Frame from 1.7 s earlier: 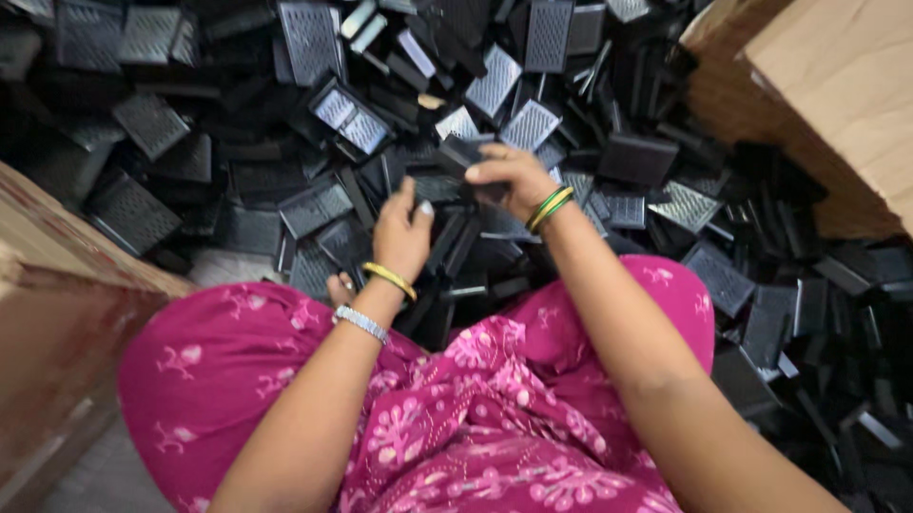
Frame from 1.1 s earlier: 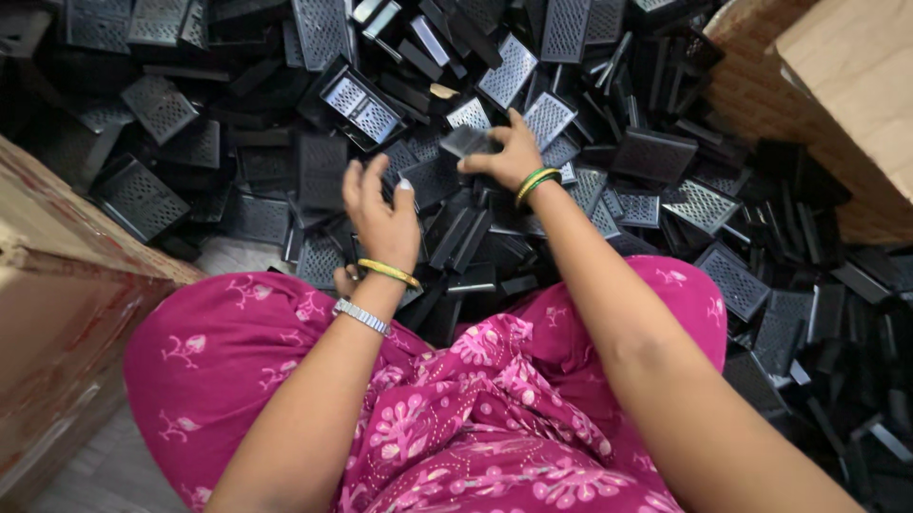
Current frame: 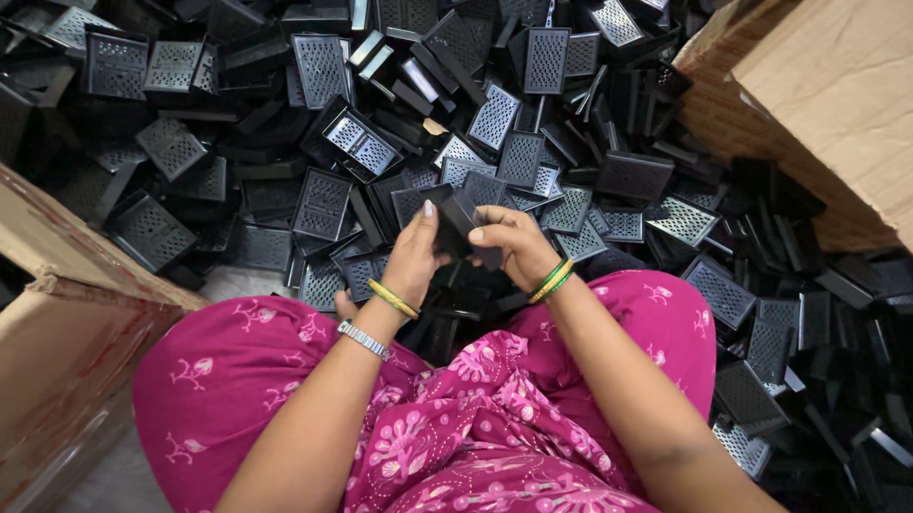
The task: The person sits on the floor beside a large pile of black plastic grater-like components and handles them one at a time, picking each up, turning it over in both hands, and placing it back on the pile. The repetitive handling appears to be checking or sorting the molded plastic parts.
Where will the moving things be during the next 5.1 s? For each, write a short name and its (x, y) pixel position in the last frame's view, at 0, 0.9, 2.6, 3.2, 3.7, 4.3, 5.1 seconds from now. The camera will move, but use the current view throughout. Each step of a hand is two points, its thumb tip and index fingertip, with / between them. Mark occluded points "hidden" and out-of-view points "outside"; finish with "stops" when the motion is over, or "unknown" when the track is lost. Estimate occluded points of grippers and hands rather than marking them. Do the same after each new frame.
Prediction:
black plastic grater part: hidden hidden (425, 207) (418, 206) (396, 219) (444, 223) (467, 228)
black plastic grater part: hidden hidden hidden hidden (483, 198) (468, 231) (475, 224)
left hand: (427, 207)/(444, 193) (448, 215)/(426, 186) (405, 204)/(408, 200) (431, 207)/(440, 211) (368, 195)/(390, 185) (446, 219)/(426, 186) (437, 211)/(444, 197)
right hand: (478, 233)/(459, 218) (483, 220)/(467, 206) (593, 176)/(599, 118) (457, 216)/(453, 235) (496, 208)/(495, 196) (480, 235)/(469, 215) (489, 251)/(483, 231)

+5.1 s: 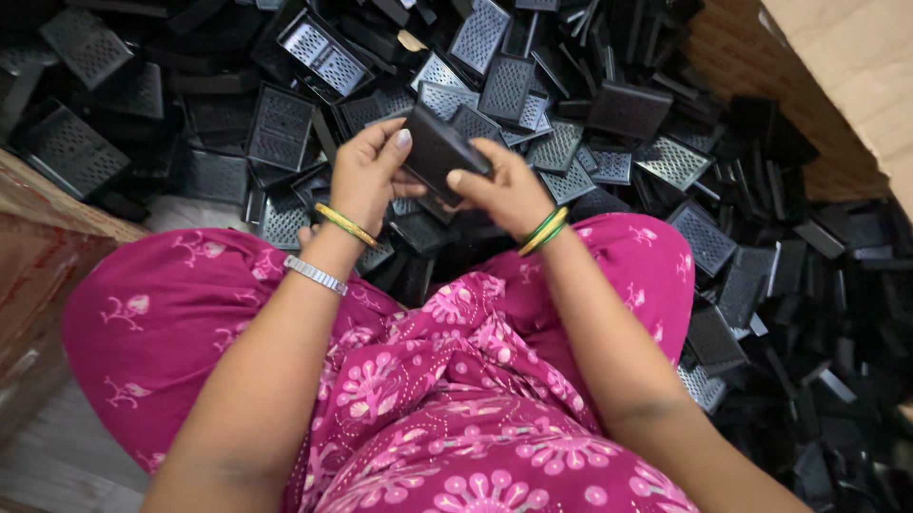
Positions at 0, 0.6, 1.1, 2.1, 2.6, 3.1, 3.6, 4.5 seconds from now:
black plastic grater part: hidden hidden hidden (486, 128) (433, 153) (433, 154) (438, 159) (436, 150)
left hand: (407, 132)/(416, 119) (385, 125)/(383, 122) (392, 139)/(392, 134) (413, 152)/(408, 143) (428, 163)/(424, 123) (426, 147)/(414, 115) (433, 161)/(415, 118) (435, 159)/(414, 114)
right hand: (465, 182)/(460, 161) (776, 69)/(822, 30) (469, 198)/(437, 155) (519, 150)/(495, 103) (432, 195)/(439, 126) (453, 160)/(438, 153) (440, 177)/(436, 139) (447, 184)/(440, 136)

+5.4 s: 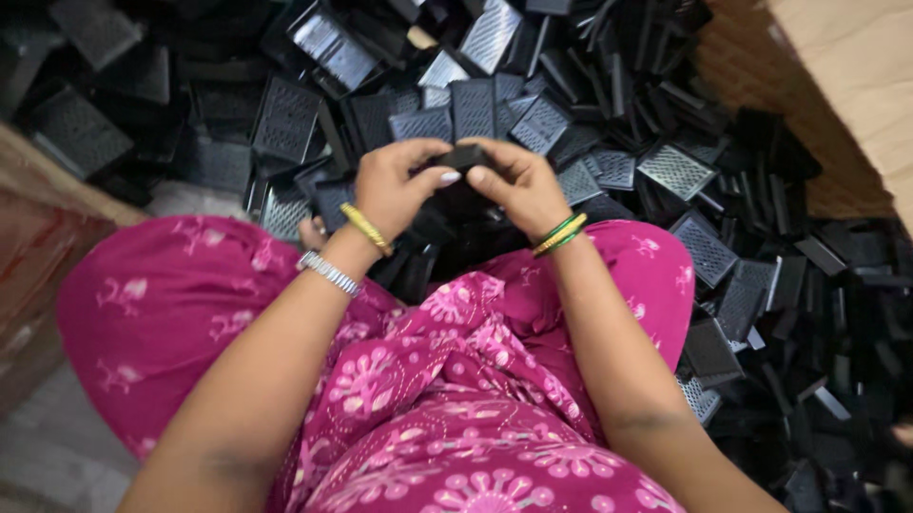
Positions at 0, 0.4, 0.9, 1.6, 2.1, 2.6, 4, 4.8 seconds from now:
black plastic grater part: hidden hidden hidden hidden (473, 146) (463, 122) (439, 158) (590, 53)
left hand: (447, 170)/(444, 145) (461, 207)/(465, 179) (466, 219)/(466, 185) (468, 223)/(463, 187) (431, 151)/(417, 140) (422, 145)/(414, 146) (439, 159)/(427, 121) (427, 142)/(424, 116)

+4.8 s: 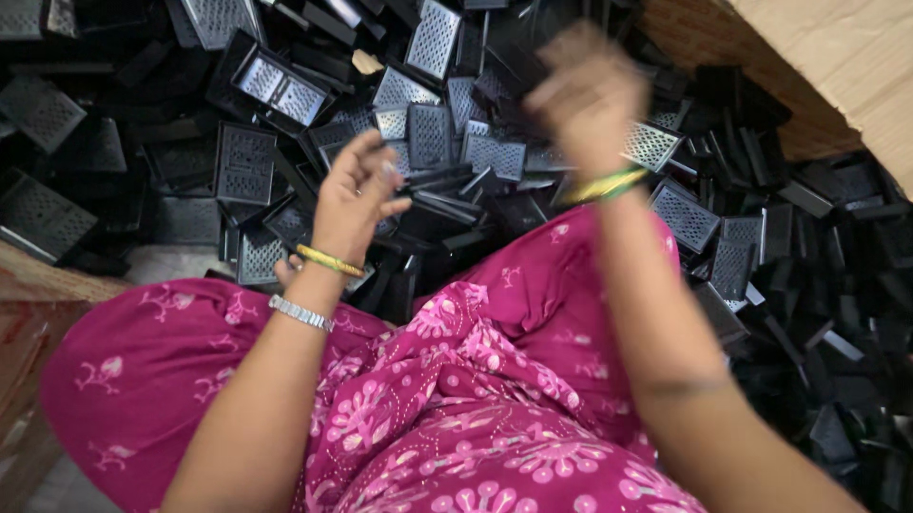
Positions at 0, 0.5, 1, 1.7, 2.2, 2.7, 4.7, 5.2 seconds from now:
black plastic grater part: hidden hidden hidden (475, 140) (393, 174) (396, 182) hidden hidden
left hand: (386, 168)/(380, 142) (366, 162)/(369, 157) (374, 167)/(376, 162) (399, 186)/(400, 182) (398, 178)/(360, 136) (398, 172)/(389, 148) (362, 154)/(363, 146) (374, 169)/(378, 165)

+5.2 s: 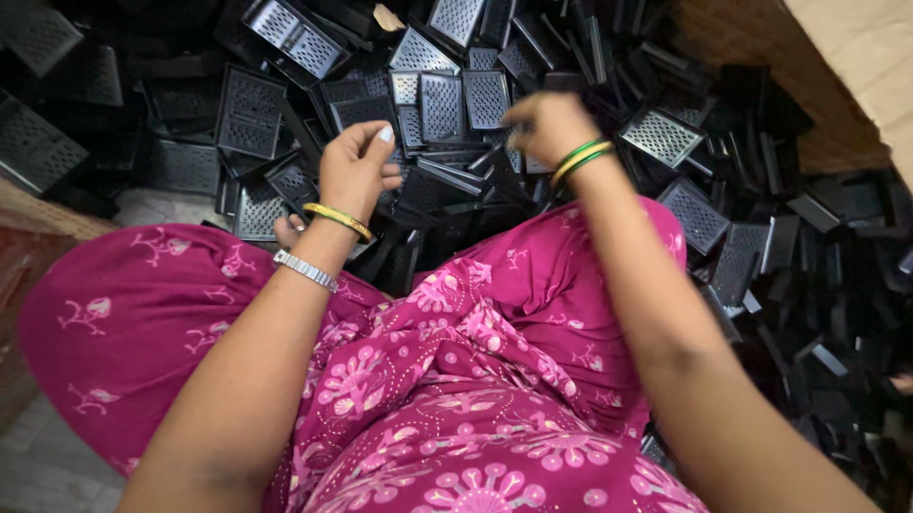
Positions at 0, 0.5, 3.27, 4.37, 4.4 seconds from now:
black plastic grater part: hidden (407, 147) (381, 140) (423, 155) (423, 155)
left hand: (387, 131)/(390, 128) (373, 122)/(420, 149) (353, 106)/(361, 100) (403, 129)/(403, 97) (403, 130)/(403, 98)
right hand: (531, 131)/(519, 109) (449, 159)/(454, 147) unknown

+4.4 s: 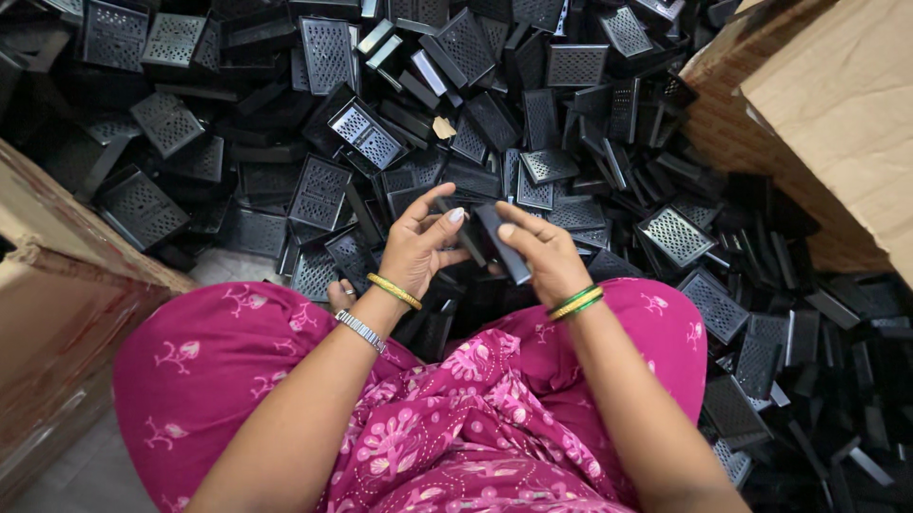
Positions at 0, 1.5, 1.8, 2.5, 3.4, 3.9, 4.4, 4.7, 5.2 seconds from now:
black plastic grater part: hidden hidden hidden hidden (423, 214) (441, 221) (455, 226) (468, 230) hidden
left hand: (454, 217)/(454, 190) (445, 211)/(452, 218) (440, 211)/(446, 217) (444, 222)/(447, 221) (416, 194)/(423, 187) (427, 201)/(430, 175) (466, 231)/(454, 194) (453, 217)/(456, 198) (440, 196)/(433, 185)
right hand: (506, 229)/(496, 208) (766, 102)/(829, 84) unknown

